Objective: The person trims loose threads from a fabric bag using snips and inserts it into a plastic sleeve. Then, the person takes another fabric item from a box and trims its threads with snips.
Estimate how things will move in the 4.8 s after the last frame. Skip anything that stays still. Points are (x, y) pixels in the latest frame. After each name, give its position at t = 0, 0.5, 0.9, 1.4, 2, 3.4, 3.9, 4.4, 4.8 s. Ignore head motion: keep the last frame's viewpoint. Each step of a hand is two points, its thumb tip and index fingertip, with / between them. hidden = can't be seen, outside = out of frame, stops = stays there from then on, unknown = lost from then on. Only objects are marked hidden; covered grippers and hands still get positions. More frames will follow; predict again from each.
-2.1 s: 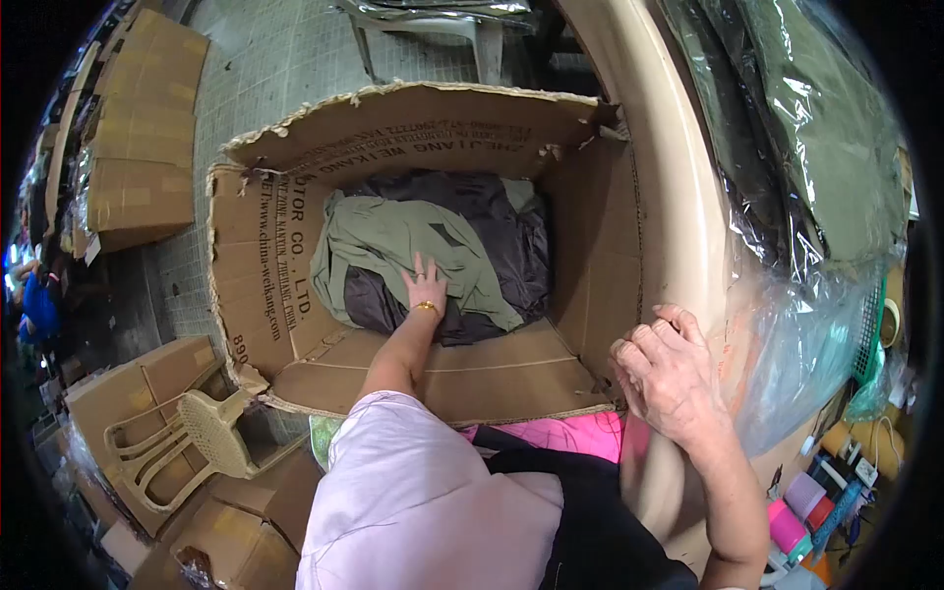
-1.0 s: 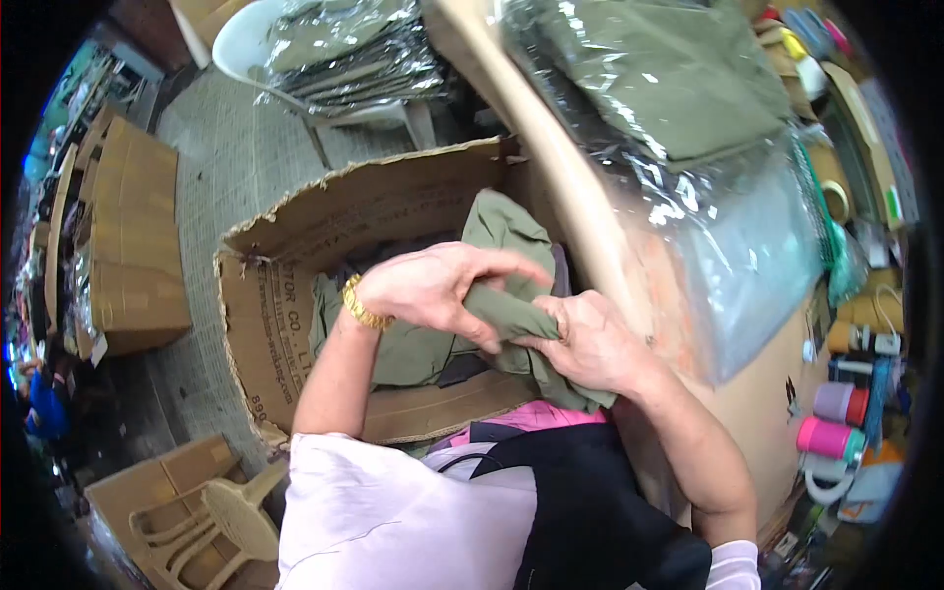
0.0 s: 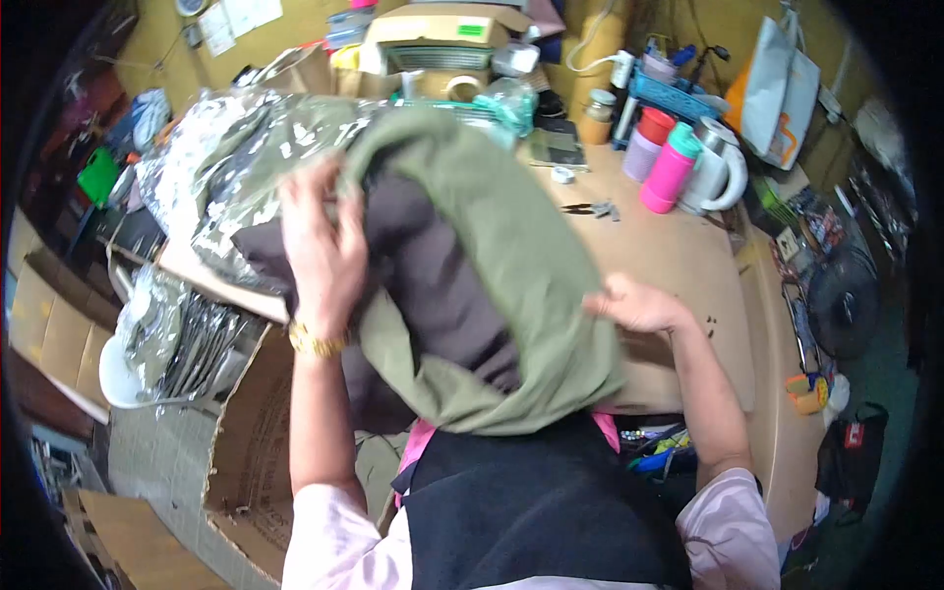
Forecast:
olive green fabric bag with dark lining: (457, 280) (489, 323) (488, 322) (596, 292) (606, 282) (607, 267) (612, 271) (617, 267) (619, 267)
small black thread snips: (584, 209) (576, 208) hidden hidden hidden (538, 304) (544, 309) (565, 300) (531, 323)
left hand: (354, 192)/(333, 158) (428, 328)/(407, 308) (517, 254)/(532, 248) (561, 319)/(550, 276) (479, 357)/(467, 354) (513, 361)/(504, 336) (497, 320)/(497, 303) (485, 313)/(502, 316) (492, 318)/(504, 326)
right hand: (582, 276)/(585, 268) (576, 196)/(580, 194) (561, 255)/(564, 233) (708, 229)/(716, 210) (605, 272)/(605, 260) (517, 298)/(531, 301) (523, 305)/(536, 305) (538, 311)/(552, 282) (542, 331)/(543, 320)

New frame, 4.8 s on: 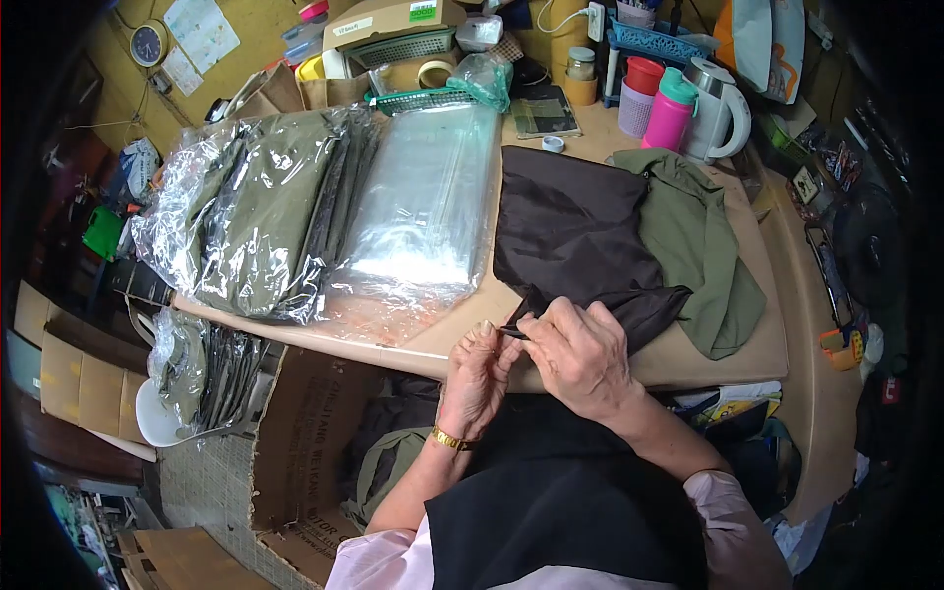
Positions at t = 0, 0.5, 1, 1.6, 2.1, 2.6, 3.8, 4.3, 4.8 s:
olive green fabric bag with dark lining: (617, 248) (616, 256) (610, 252) (608, 292) (617, 298) (626, 296) (640, 305) (634, 317) (626, 318)
small black thread snips: (516, 332) (585, 280) (576, 277) (531, 250) (494, 230) (525, 252) (509, 271) (565, 241) (586, 233)
left hand: (483, 324)/(496, 330) (378, 336)/(407, 356) (447, 357)/(447, 377) (519, 317)/(484, 283) (528, 322)/(492, 275) (466, 240)/(476, 239) (461, 255)/(477, 268) (472, 269)/(486, 284) (497, 257)/(495, 250)
right hand: (533, 335)/(532, 324) (564, 283)/(577, 250) (568, 272)/(576, 254) (575, 334)/(578, 317) (484, 238)/(495, 234) (504, 264)/(521, 252) (526, 280)/(524, 256) (534, 244)/(549, 224) (553, 224)/(566, 229)

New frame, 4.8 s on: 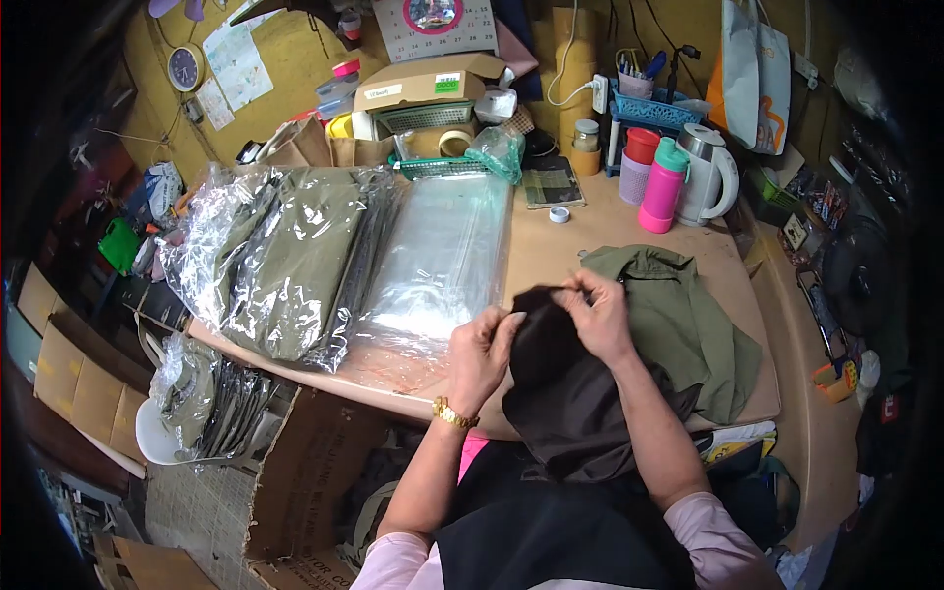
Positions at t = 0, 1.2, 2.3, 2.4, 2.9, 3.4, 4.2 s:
olive green fabric bag with dark lining: (619, 369) (624, 362) (638, 359) (638, 360) (646, 358) (647, 360) (628, 360)
small black thread snips: (584, 296) (603, 295) (581, 310) (578, 308) (551, 310) (546, 310) (587, 293)
left hand: (509, 316)/(507, 311) (493, 288)/(491, 269) (520, 300)/(528, 296) (511, 298)/(523, 295) (503, 295)/(517, 306) (512, 301)/(518, 315) (441, 312)/(444, 315)
right hand: (556, 289)/(568, 293) (572, 291)/(592, 302) (548, 310)/(562, 309) (548, 309)/(562, 309) (560, 317)/(567, 297) (550, 314)/(561, 295) (555, 291)/(571, 304)

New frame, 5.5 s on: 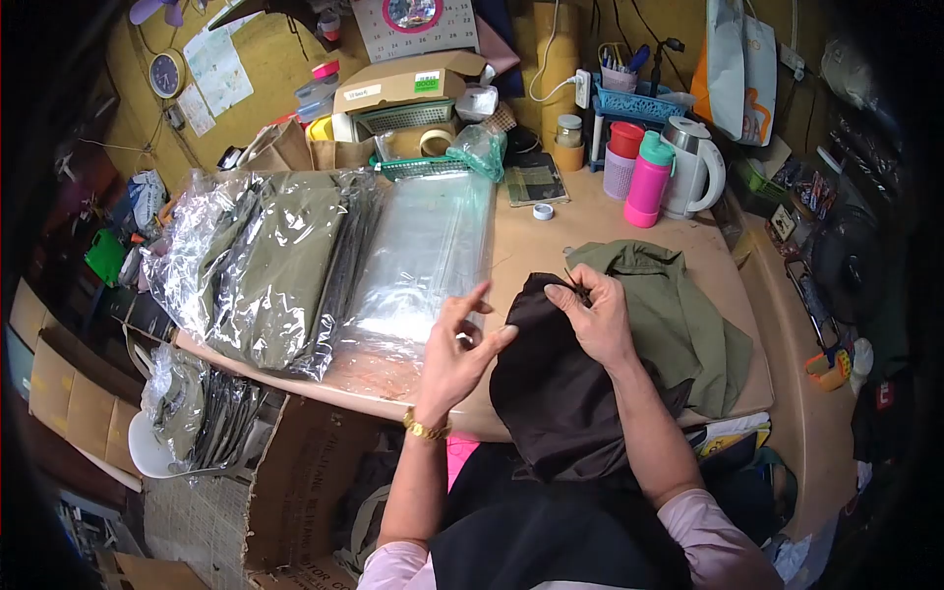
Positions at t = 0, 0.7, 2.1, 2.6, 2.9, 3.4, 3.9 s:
olive green fabric bag with dark lining: (612, 361) (613, 359) (627, 356) (629, 355) (630, 355) (629, 357) (623, 351)
small black thread snips: (580, 291) (588, 284) hidden (523, 329) (524, 336) (523, 335) (516, 333)
left hand: (501, 325)/(484, 290) (465, 310)/(464, 297) (471, 330)/(482, 340) (485, 343)/(499, 351) (483, 341)/(496, 347) (491, 348)/(505, 351) (463, 332)/(476, 341)
right hand: (548, 281)/(567, 297) (560, 275)/(578, 294) (536, 316)/(545, 282) (534, 321)/(533, 304) (532, 341)/(532, 318) (531, 331)/(533, 309) (523, 336)/(510, 302)

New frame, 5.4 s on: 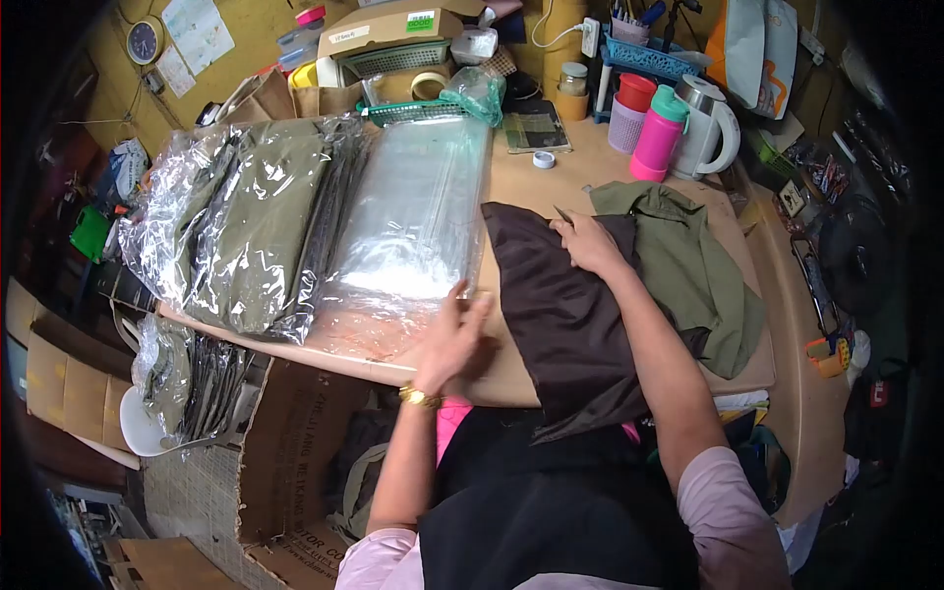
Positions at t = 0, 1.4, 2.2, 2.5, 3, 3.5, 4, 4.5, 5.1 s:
olive green fabric bag with dark lining: (619, 298) (585, 295) (585, 295) (593, 295) (638, 300) (636, 298) (620, 293) stops
small black thread snips: (566, 220) (490, 313) (488, 320) (560, 261) (580, 255) (580, 251) (540, 311) (519, 315) (517, 327)
left hand: (485, 294)/(471, 283) (467, 321)/(471, 341) (463, 321)/(468, 346) (428, 330)/(438, 335) (452, 348)/(450, 350) (530, 318)/(523, 327) (503, 321)/(506, 334) stops
right hand: (556, 218)/(560, 223) (497, 317)/(496, 296) (496, 323)/(496, 298) (529, 270)/(547, 248) (574, 249)/(584, 241) (570, 247)/(581, 240) (541, 317)/(542, 295) (533, 310)/(526, 297) (526, 330)/(526, 316)

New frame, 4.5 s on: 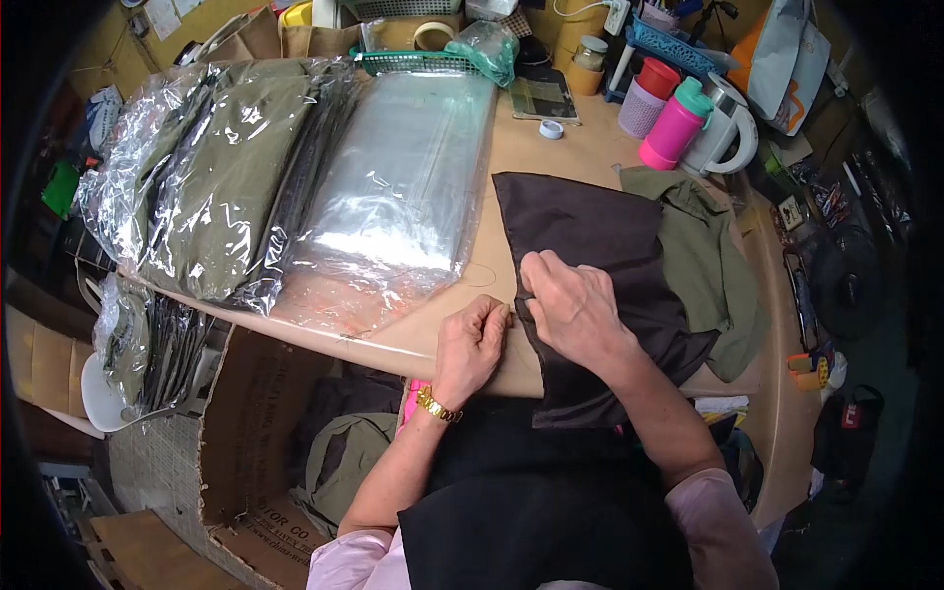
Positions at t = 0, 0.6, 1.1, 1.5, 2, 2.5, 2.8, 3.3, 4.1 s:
small black thread snips: (527, 299) (524, 313) (521, 294) (526, 315) (552, 248) (562, 241) (568, 237) (550, 335) (545, 266)
left hand: (504, 303)/(501, 316) (498, 301)/(498, 316) (495, 301)/(495, 322) (477, 299)/(482, 326) (537, 316)/(512, 330) (513, 306)/(483, 274) (522, 338)/(514, 355) (508, 336)/(509, 356) (505, 318)/(503, 304)
right hand: (541, 294)/(537, 280) (534, 317)/(535, 301) (529, 299)/(530, 286) (531, 318)/(537, 301) (548, 244)/(558, 232) unknown

